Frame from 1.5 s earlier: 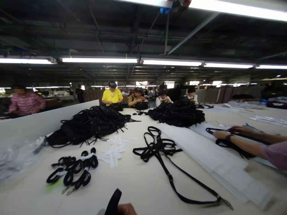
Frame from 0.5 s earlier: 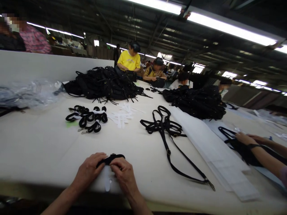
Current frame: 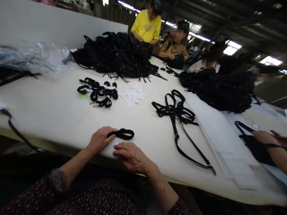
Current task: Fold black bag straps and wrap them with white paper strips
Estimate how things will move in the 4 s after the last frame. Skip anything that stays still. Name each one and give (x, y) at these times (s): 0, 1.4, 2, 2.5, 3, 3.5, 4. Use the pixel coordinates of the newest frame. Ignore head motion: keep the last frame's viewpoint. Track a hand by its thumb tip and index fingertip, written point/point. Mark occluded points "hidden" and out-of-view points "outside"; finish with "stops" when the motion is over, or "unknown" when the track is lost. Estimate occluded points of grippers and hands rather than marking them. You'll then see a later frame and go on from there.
white paper strip: (113, 143) (119, 132) stops
right hand: (123, 158)/(113, 153) (121, 133)/(123, 119) (121, 132)/(121, 124) (120, 131)/(122, 121) (120, 134)/(120, 124) (120, 133)/(120, 123) (122, 131)/(118, 122)

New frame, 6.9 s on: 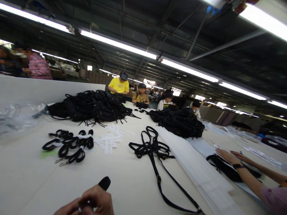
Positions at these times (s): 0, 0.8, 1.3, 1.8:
black bag strap: (93, 196) (87, 214) (83, 189) (91, 195)
white paper strip: hidden outside (83, 191) (97, 194)

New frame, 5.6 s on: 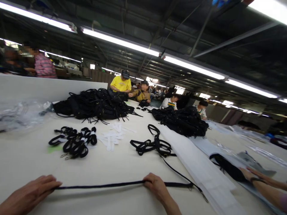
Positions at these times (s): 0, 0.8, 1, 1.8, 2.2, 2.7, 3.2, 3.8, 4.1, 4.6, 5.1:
black bag strap: (108, 186) (116, 183) (116, 185) (121, 194) (106, 201) (107, 201) (98, 210) (104, 199) (103, 200) (106, 198) (104, 193)
right hand: (146, 182)/(142, 181) (149, 183)/(146, 175) (159, 188)/(154, 180) (145, 181)/(148, 185) (130, 186)/(125, 181) (139, 176)/(136, 173) (124, 189)/(116, 192) (129, 191)/(122, 186) (124, 200)/(118, 194) (134, 202)/(135, 199) (126, 193)/(123, 195)

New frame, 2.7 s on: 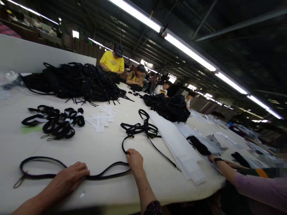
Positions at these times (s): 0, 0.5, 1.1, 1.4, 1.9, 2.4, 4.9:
black bag strap: (99, 176) (91, 185) (96, 175) (94, 176) (97, 174) (97, 170) hidden
left hand: (85, 174)/(88, 178) (83, 174)/(83, 181) (86, 172)/(87, 177) (84, 171)/(86, 176) (80, 171)/(83, 172) (79, 170)/(83, 171) unknown
right hand: (129, 155)/(127, 152) (115, 166)/(107, 168) (120, 167)/(113, 163) (115, 174)/(109, 170) (124, 175)/(125, 173) (117, 169)/(114, 170) unknown

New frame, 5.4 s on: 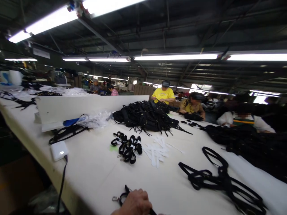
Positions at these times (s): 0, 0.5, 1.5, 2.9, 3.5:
black bag strap: (128, 196) (156, 212) (150, 211) (138, 210) (131, 205)
left hand: (149, 211)/(146, 210) (148, 204)/(149, 207) (144, 201)/(150, 204) (129, 205)/(136, 204) (127, 206)/(132, 187)

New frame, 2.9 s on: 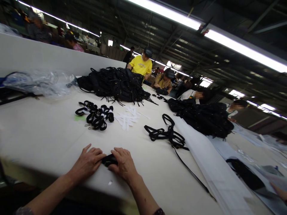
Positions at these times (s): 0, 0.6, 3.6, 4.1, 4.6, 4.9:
black bag strap: (109, 160) (102, 158) hidden (111, 156) (109, 154) (109, 153)
white paper strip: hidden hidden (129, 129) (132, 156) (133, 162) (128, 159)
left hand: (100, 159)/(107, 157) (98, 160)/(104, 146) unknown
right hand: (109, 167)/(111, 152) (110, 161)/(108, 157) (133, 136)/(130, 129) (148, 158)/(144, 155) (132, 156)/(132, 158) (135, 156)/(133, 156)

